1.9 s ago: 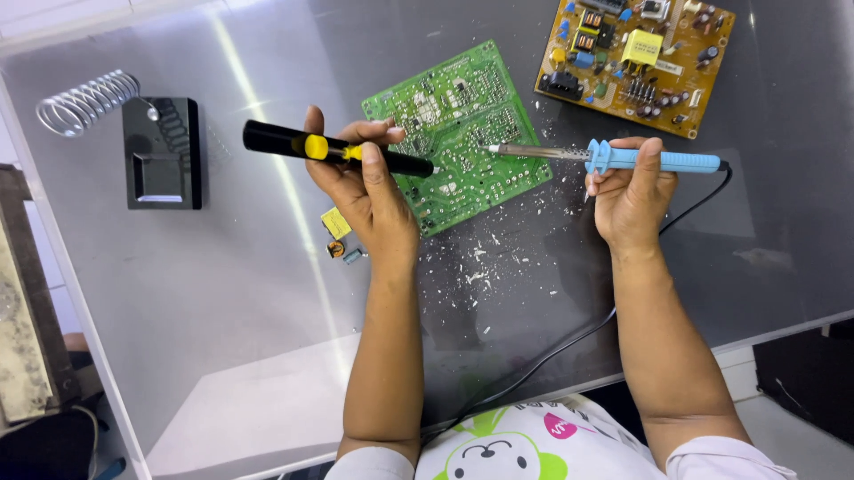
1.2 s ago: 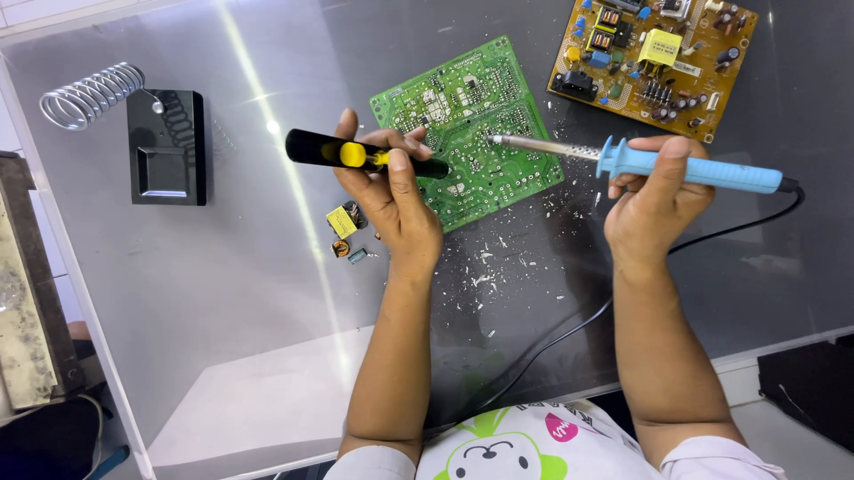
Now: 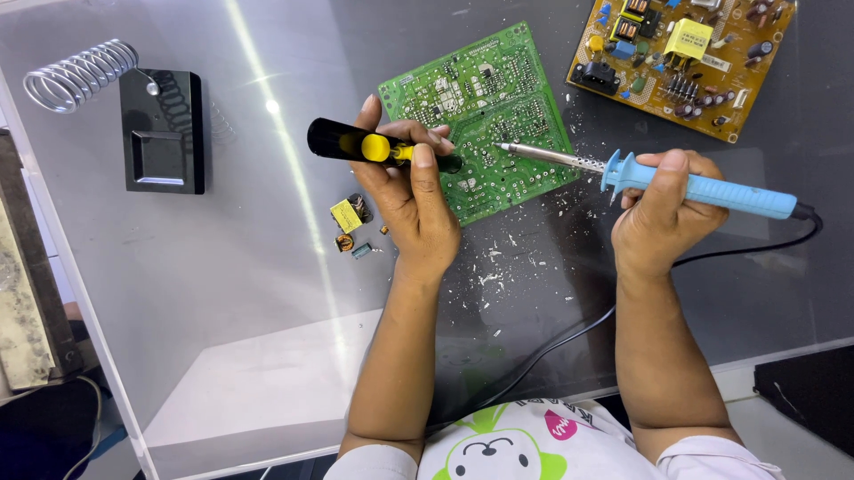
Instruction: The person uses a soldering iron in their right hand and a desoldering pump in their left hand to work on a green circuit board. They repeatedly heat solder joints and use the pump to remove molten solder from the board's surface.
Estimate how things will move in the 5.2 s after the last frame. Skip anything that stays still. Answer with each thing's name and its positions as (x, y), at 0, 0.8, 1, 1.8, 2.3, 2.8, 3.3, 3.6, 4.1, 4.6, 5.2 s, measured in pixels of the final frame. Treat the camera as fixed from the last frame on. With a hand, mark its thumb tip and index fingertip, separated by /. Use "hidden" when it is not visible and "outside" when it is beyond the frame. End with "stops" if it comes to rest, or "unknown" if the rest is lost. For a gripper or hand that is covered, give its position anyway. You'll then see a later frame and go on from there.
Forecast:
blue soldering iron: (627, 175) (623, 153) (619, 149) (621, 151) (675, 170) (644, 185) (636, 179) (637, 179) (631, 180) (630, 184) (609, 196)
black and yellow desoldering pump: (388, 149) (387, 117) (383, 115) (410, 111) (441, 118) (318, 166) (295, 162) (298, 139) (364, 120) (381, 119) (387, 120)
left hand: (416, 152)/(375, 107) (421, 117)/(366, 71) (415, 114)/(363, 69) (443, 115)/(395, 65) (476, 122)/(446, 77) (216, 192)/(347, 199) (248, 155)/(264, 124) (300, 131)/(261, 96) (390, 106)/(341, 73) (409, 107)/(364, 74) (413, 105)/(343, 72)
right hand: (678, 156)/(644, 168) (654, 120)/(638, 134) (647, 115)/(636, 129) (638, 122)/(633, 135) (734, 161)/(704, 167) (705, 175)/(665, 182) (695, 180)/(660, 179) (697, 174)/(657, 176) (684, 177)/(652, 178) (681, 180)/(653, 181) (638, 194)/(629, 195)

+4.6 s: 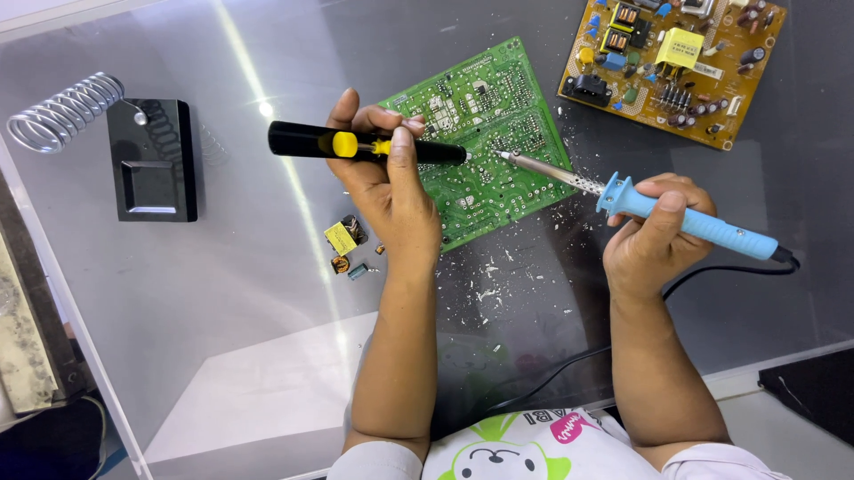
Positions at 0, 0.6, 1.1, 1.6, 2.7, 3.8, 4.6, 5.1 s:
blue soldering iron: (623, 199) (602, 214) (593, 222) (606, 235) (610, 220) (607, 220) (595, 229) (712, 197)
black and yellow desoldering pump: (368, 147) (375, 149) (387, 149) (413, 150) (312, 182) (370, 155) (393, 156) (425, 162)
left hand: (396, 134)/(349, 103) (400, 133)/(328, 102) (416, 134)/(341, 100) (446, 139)/(382, 95) (278, 171)/(306, 151) (371, 153)/(361, 112) (411, 156)/(384, 112) (468, 148)/(436, 108)
right hand: (674, 196)/(646, 195) (631, 213)/(622, 212) (612, 231)/(610, 227) (628, 250)/(622, 236) (647, 228)/(628, 220) (641, 234)/(624, 222) (620, 234)/(615, 232) (779, 219)/(734, 199)

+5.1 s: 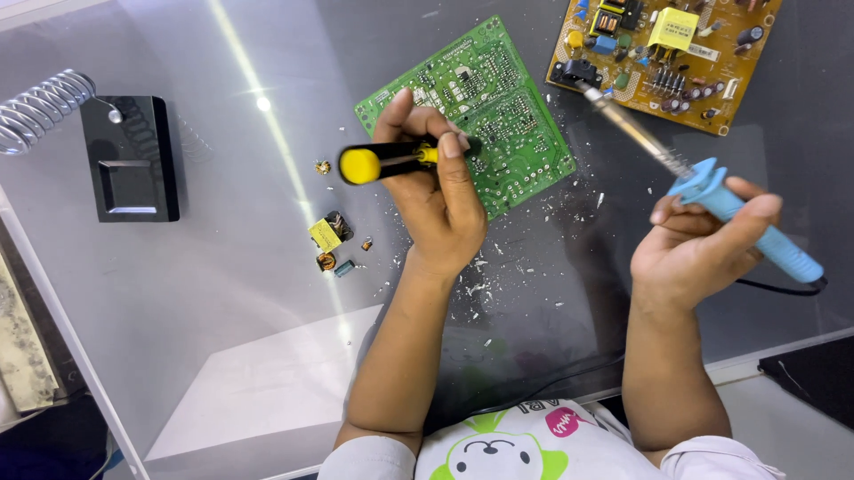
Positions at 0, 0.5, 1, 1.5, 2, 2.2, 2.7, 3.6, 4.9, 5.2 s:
blue soldering iron: (705, 187) (683, 199) (712, 174) (711, 179) (724, 173) (715, 180) (700, 201) (664, 198) (660, 169) (654, 163)
black and yellow desoldering pump: (403, 157) (265, 199) (304, 183) (379, 193) (281, 200) (299, 174) (376, 129) (384, 134) (402, 190) (407, 188)
green circuit board: (464, 128) (464, 128) (464, 128) (464, 128) (464, 128) (464, 128) (450, 142) (440, 146) stops
left hand: (447, 142)/(412, 101) (144, 241)/(291, 223) (193, 211)/(295, 152) (275, 203)/(404, 226) (218, 184)/(206, 133) (232, 180)/(270, 114) (413, 124)/(349, 61) (425, 123)/(365, 65) (433, 178)/(375, 133) (439, 177)/(384, 132)
right hand: (772, 210)/(728, 189) (771, 195)/(706, 198) (807, 154)/(738, 165) (805, 160)/(734, 173) (819, 166)/(747, 171) (806, 173)/(739, 179) (799, 187)/(726, 197) (745, 173)/(685, 193) (718, 126)/(679, 161) (707, 119)/(665, 159)

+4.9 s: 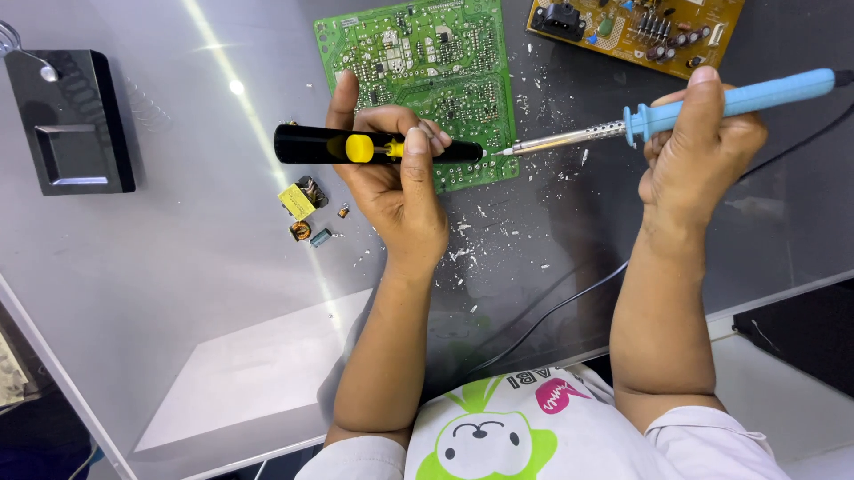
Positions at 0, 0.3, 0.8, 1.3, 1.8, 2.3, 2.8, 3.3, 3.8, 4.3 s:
blue soldering iron: (647, 123) (641, 118) (650, 156) (648, 158) (648, 159) (647, 161) (643, 172) (617, 194) (621, 196) (692, 189)
black and yellow desoldering pump: (378, 148) (382, 145) (387, 147) (388, 148) (388, 149) (389, 151) (391, 150) (386, 149) (400, 149) (347, 158)
left hand: (410, 133)/(344, 84) (416, 132)/(354, 83) (423, 133)/(355, 83) (424, 133)/(356, 85) (426, 135)/(357, 84) (427, 136)/(359, 85) (429, 137)/(361, 87) (431, 136)/(352, 85) (442, 135)/(373, 85) (380, 161)/(364, 118)
right hand: (707, 72)/(667, 113) (695, 67)/(651, 113) (728, 124)/(673, 150) (722, 126)/(668, 149) (723, 128)/(670, 153) (721, 133)/(673, 154) (699, 148)/(667, 166) (658, 175)/(646, 191) (662, 182)/(646, 189) (772, 179)/(723, 189)

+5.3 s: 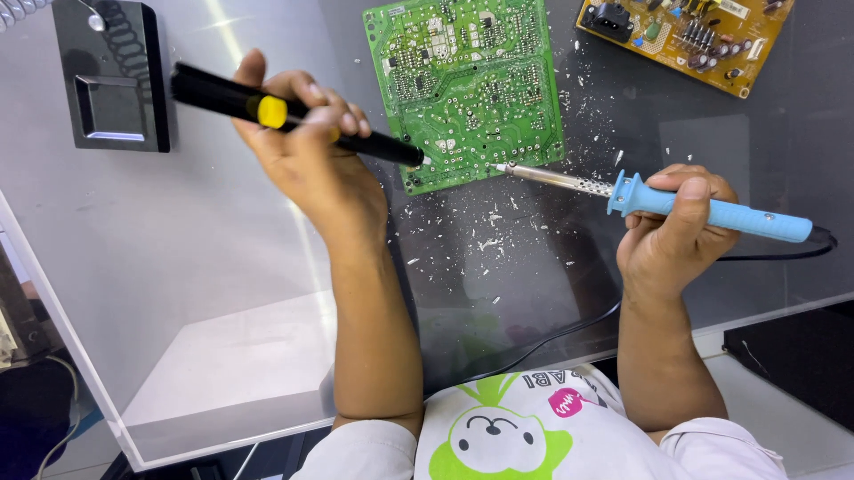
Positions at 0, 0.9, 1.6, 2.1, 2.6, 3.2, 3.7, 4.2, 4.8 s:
blue soldering iron: (634, 196) (620, 199) (623, 202) (611, 212) (593, 232) (587, 243) (666, 206) (639, 220) (614, 220)
black and yellow desoldering pump: (300, 119) (347, 74) (350, 77) (346, 96) (334, 167) (361, 168) (414, 185) (293, 213) (287, 199)
left hand: (337, 108)/(256, 60) (388, 78)/(299, 26) (391, 81)/(298, 28) (390, 99)/(300, 45) (357, 155)/(316, 111) (394, 159)/(351, 109) (462, 173)/(434, 129) (176, 277)/(328, 244) (234, 192)/(255, 167)
right hand: (696, 181)/(657, 193) (681, 184)/(643, 196) (685, 188)/(644, 198) (657, 199)/(633, 210) (623, 231)/(616, 232) (604, 247)/(603, 248) (725, 203)/(686, 207) (708, 224)/(676, 223) (673, 219)/(642, 220)

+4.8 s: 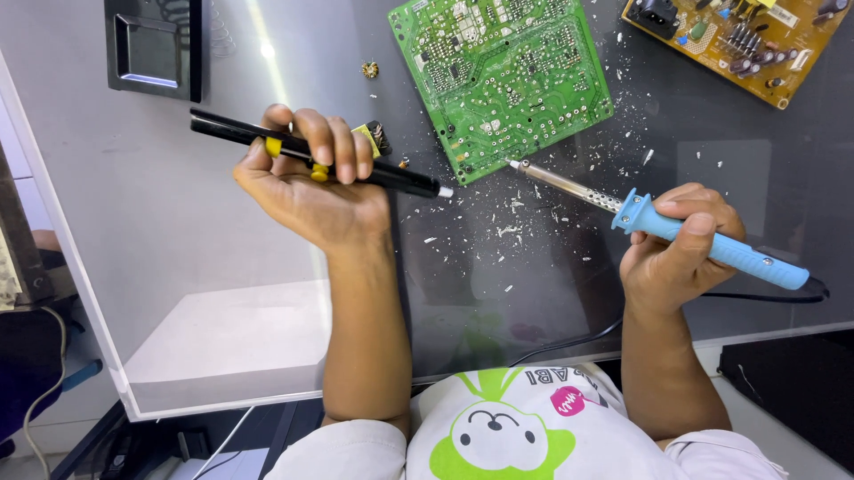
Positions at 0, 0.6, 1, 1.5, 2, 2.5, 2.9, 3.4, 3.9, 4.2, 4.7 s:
blue soldering iron: (640, 215) (638, 215) (639, 215) (634, 219) (623, 230) (630, 227) (680, 218) (649, 217) (645, 217) (638, 218) (637, 219)
black and yellow desoldering pump: (318, 156) (395, 169) (395, 171) (395, 169) (406, 159) (434, 152) (442, 154) (371, 148) (369, 154) (397, 168) (401, 170)
left hand: (266, 142)/(290, 118) (386, 177)/(424, 154) (392, 176)/(424, 155) (401, 171)/(424, 151) (448, 149)/(412, 118) (477, 149)/(453, 112) (486, 146)/(468, 116) (315, 120)/(389, 125) (312, 157)/(363, 125) (371, 177)/(416, 147) (388, 178)/(421, 147)
right hand: (703, 216)/(669, 217) (696, 216)/(665, 219) (697, 215)/(666, 218) (683, 221)/(657, 224) (657, 239)/(647, 233) (669, 227)/(649, 230) (746, 225)/(713, 220) (709, 218)/(676, 219) (701, 219)/(671, 220) (690, 222)/(663, 223) (690, 223)/(661, 224)

